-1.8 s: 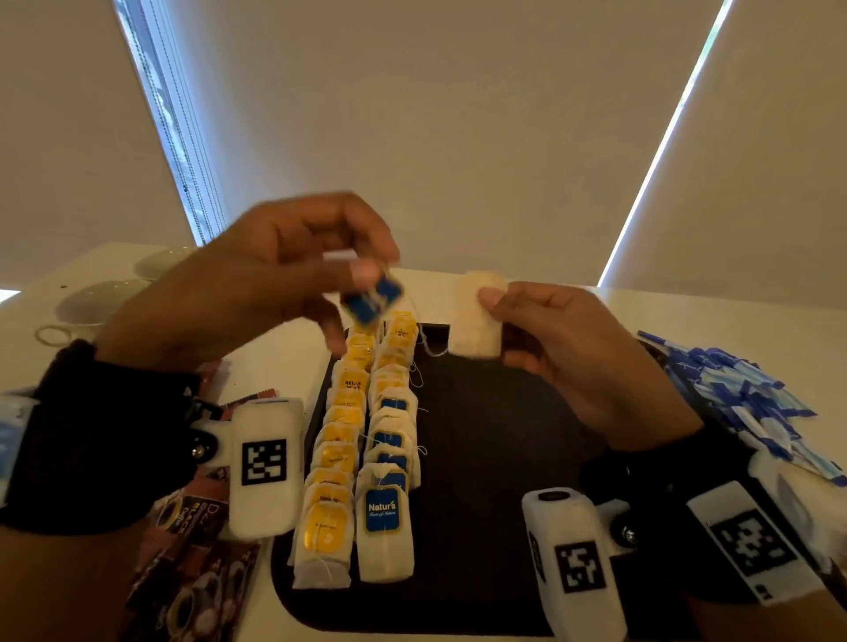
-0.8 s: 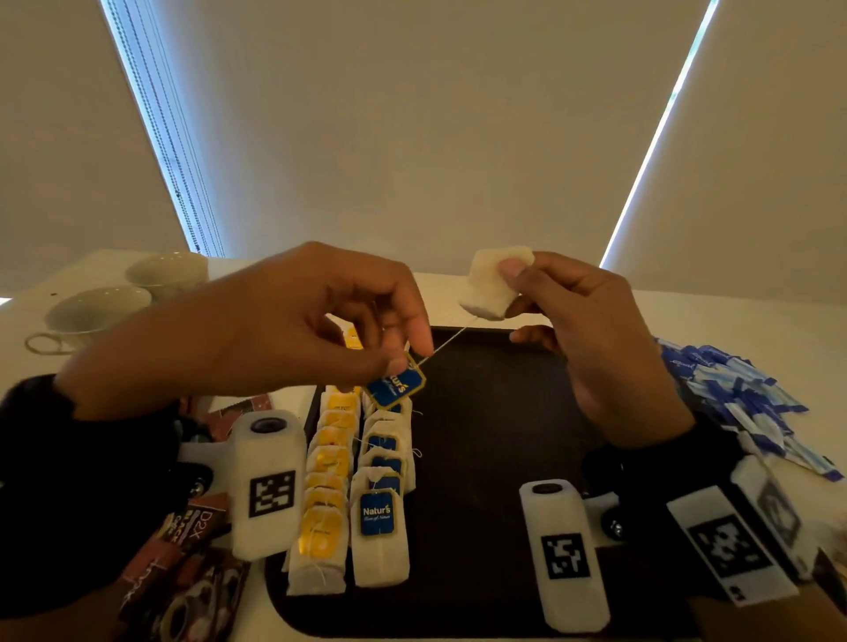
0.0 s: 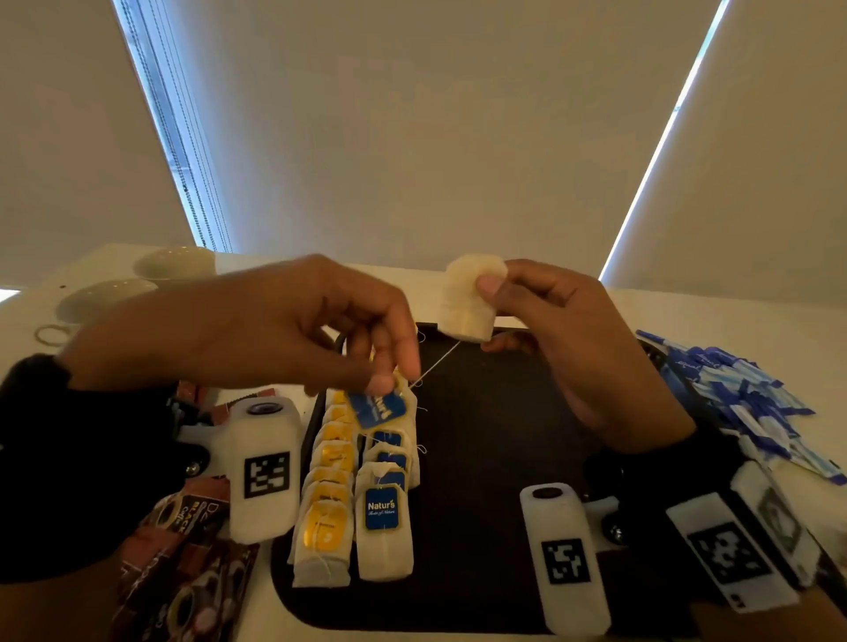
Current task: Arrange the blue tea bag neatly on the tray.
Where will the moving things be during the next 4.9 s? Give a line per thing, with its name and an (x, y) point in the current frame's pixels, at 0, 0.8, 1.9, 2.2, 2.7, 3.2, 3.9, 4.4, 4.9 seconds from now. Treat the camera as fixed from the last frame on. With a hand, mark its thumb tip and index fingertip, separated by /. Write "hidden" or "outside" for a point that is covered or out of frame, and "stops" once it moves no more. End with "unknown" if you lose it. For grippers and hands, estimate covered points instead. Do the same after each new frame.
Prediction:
tea bag with blue tag: (470, 299) (511, 265) (449, 337) (450, 336) (448, 343) (424, 355) hidden hidden (378, 550)
left hand: (406, 387)/(418, 373) (441, 453)/(448, 422) (432, 305)/(432, 284) (446, 299)/(440, 267) (450, 316)/(452, 305) (431, 332)/(426, 322) unknown
right hand: (483, 282)/(466, 275) (529, 249)/(497, 240) (464, 300)/(442, 321) (462, 302)/(431, 325) (466, 313)/(441, 333) (425, 335)/(422, 325) unknown

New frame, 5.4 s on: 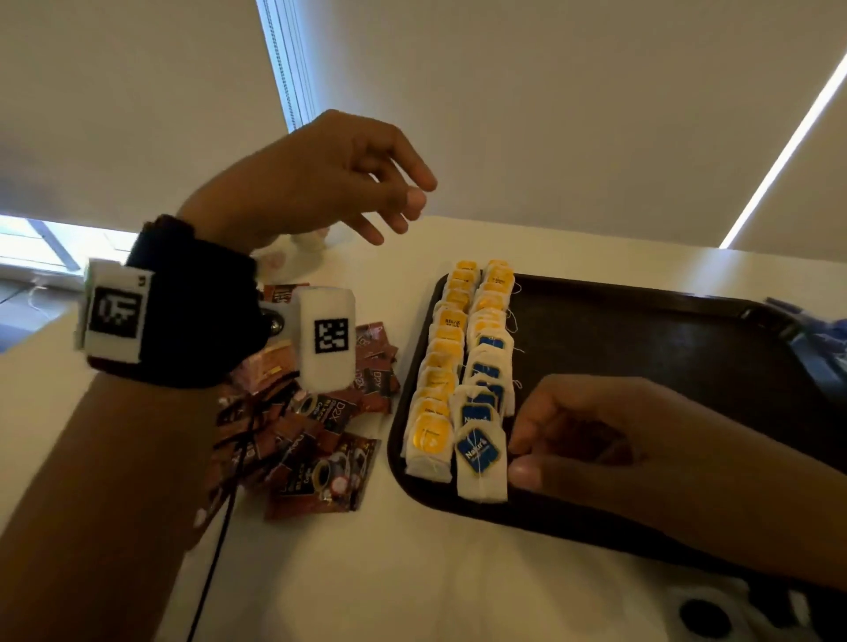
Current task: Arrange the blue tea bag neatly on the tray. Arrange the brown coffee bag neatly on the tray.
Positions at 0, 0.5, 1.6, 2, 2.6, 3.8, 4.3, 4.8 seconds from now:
small stack of brown coffee sachets: hidden (341, 348) (387, 244) (529, 174) (537, 193) (447, 153) stops
brown coffee sachet: hidden hidden hidden (540, 228) (568, 245) (533, 276) stops
left hand: (425, 195)/(434, 184) (316, 442)/(366, 324) (430, 267)/(405, 228) (573, 170)/(537, 134) (548, 188)/(539, 181) (438, 119)/(431, 113) (438, 120)/(432, 116) (435, 120)/(426, 121)
right hand: (523, 491)/(494, 450) outside/(731, 244) (811, 281)/(693, 272) (555, 227)/(560, 208) (586, 235)/(590, 209) (545, 276)/(556, 275) (553, 276)/(557, 275) (538, 317)/(532, 323)

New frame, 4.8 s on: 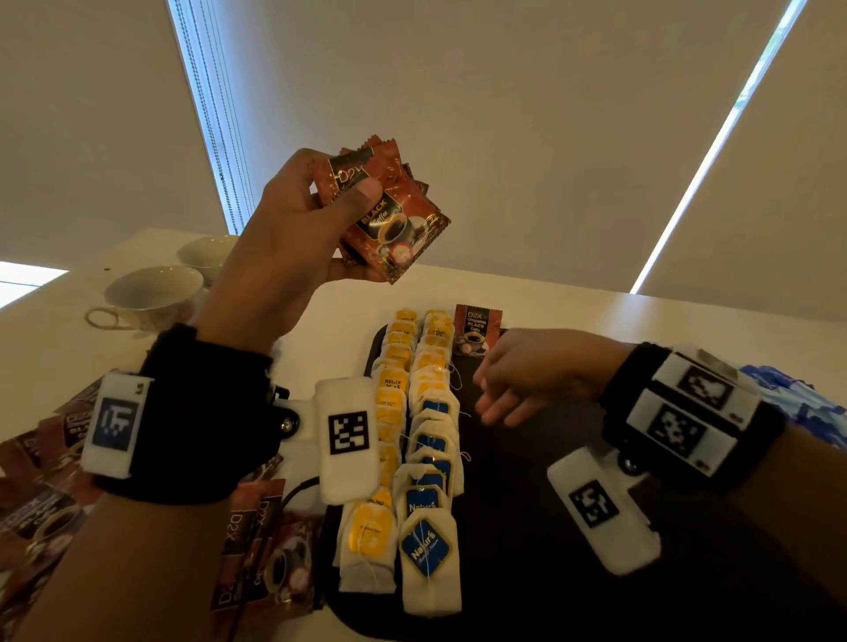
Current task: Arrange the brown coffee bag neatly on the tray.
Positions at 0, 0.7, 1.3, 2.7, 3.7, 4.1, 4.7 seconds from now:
small stack of brown coffee sachets: (380, 209) (381, 207) (385, 209) (385, 220) (446, 270) (381, 223) (374, 224)
brown coffee sachet: hidden hidden hidden hidden (455, 277) (510, 289) (479, 349)
left hand: (371, 174)/(362, 175) (373, 171)/(360, 171) (377, 170)/(364, 171) (377, 183)/(367, 183) (443, 221)/(441, 235) (366, 180)/(371, 192) (363, 177)/(366, 187)
right hand: (484, 376)/(478, 380) (479, 450)/(481, 473) (469, 513)/(475, 535) (473, 342)/(463, 293) (482, 289)/(488, 283) (530, 302)/(533, 300) (507, 355)/(508, 357)

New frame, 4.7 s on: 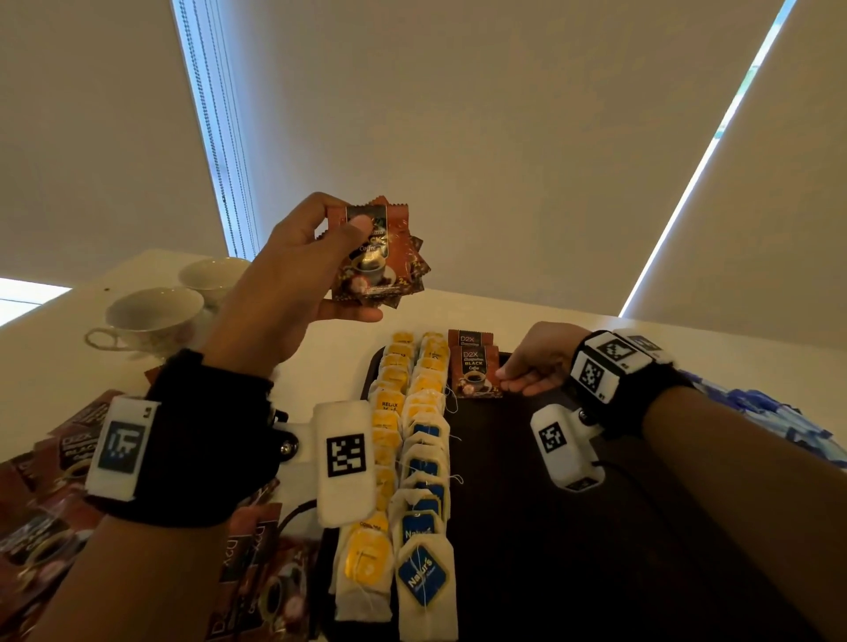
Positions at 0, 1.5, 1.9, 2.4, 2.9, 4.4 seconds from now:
small stack of brown coffee sachets: (375, 253) (431, 286) (429, 286) (443, 303) (446, 293) (435, 295)
brown coffee sachet: hidden (476, 298) (534, 300) (497, 347) (481, 397) (477, 375)
left hand: (365, 210)/(368, 219) (436, 270)/(441, 264) (416, 261)/(419, 254) (437, 279)/(430, 267) (437, 265)/(436, 253) (441, 280)/(440, 264)
right hand: (502, 378)/(503, 380) (492, 304)/(495, 291) (557, 294)/(562, 283) (522, 338)/(526, 332) (508, 396)/(509, 392) (522, 332)/(521, 328)

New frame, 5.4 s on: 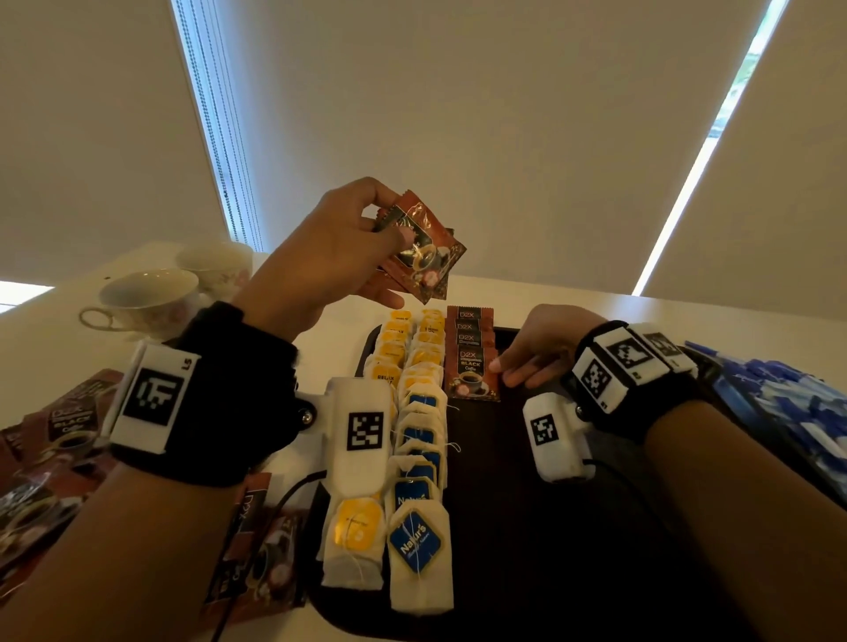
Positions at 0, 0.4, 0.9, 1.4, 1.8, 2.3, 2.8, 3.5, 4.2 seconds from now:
small stack of brown coffee sachets: (420, 246) (439, 277) (430, 285) hidden hidden hidden hidden hidden hidden
brown coffee sachet: hidden hidden (512, 281) (484, 390) (468, 386) (457, 374) stops
brown coffee sachet: hidden hidden hidden (412, 240) (405, 239) (413, 254) (451, 310) (472, 403) (467, 408)
left hand: (413, 227)/(412, 211) (442, 258)/(440, 245) (451, 281)/(460, 255) (407, 222)/(400, 216) (401, 221)/(395, 217) (412, 236)/(407, 236) (424, 229)/(426, 220) (406, 205)/(406, 194) (402, 200)/(399, 191)
right hand: (493, 369)/(502, 364) (483, 275)/(485, 270) (495, 274)/(498, 276) (503, 375)/(506, 378) (496, 385)/(499, 384) (477, 327)/(490, 316) (475, 313)/(481, 311) (502, 408)/(504, 403) (494, 378)/(501, 376)

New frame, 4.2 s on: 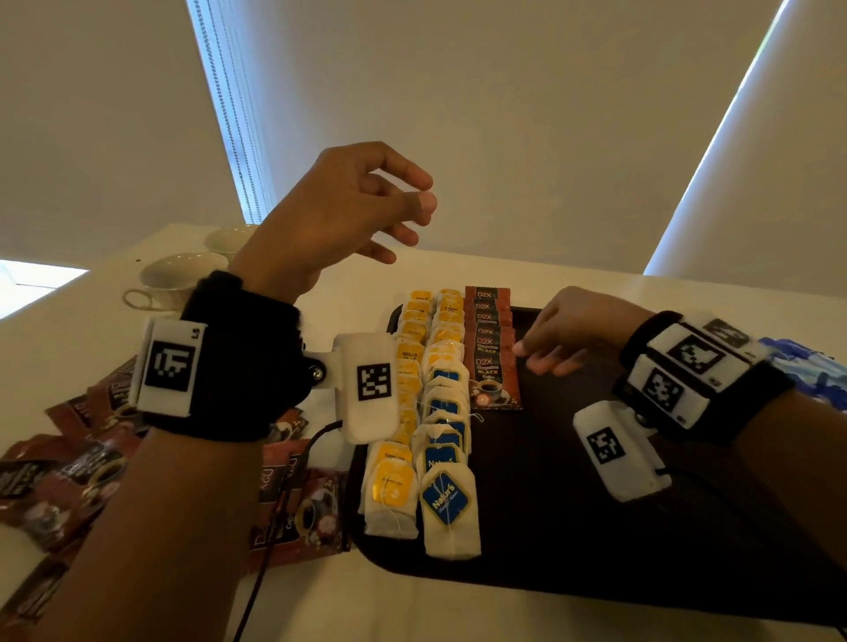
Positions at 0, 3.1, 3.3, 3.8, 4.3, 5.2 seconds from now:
large bunch of brown coffee sachets: hidden (215, 304) (300, 264) (428, 239) (424, 238) (439, 228)
brown coffee sachet: hidden hidden hidden (424, 319) (418, 296) (438, 422)
left hand: (438, 185)/(432, 176) (227, 278)/(242, 234) (303, 242)/(306, 189) (421, 215)/(413, 159) (403, 229)/(405, 175) (416, 233)/(422, 181)
right hand: (516, 353)/(523, 351) (386, 589)/(370, 355) (261, 411)/(400, 186) (398, 291)/(447, 180) (497, 262)/(493, 226) (455, 283)/(490, 218)

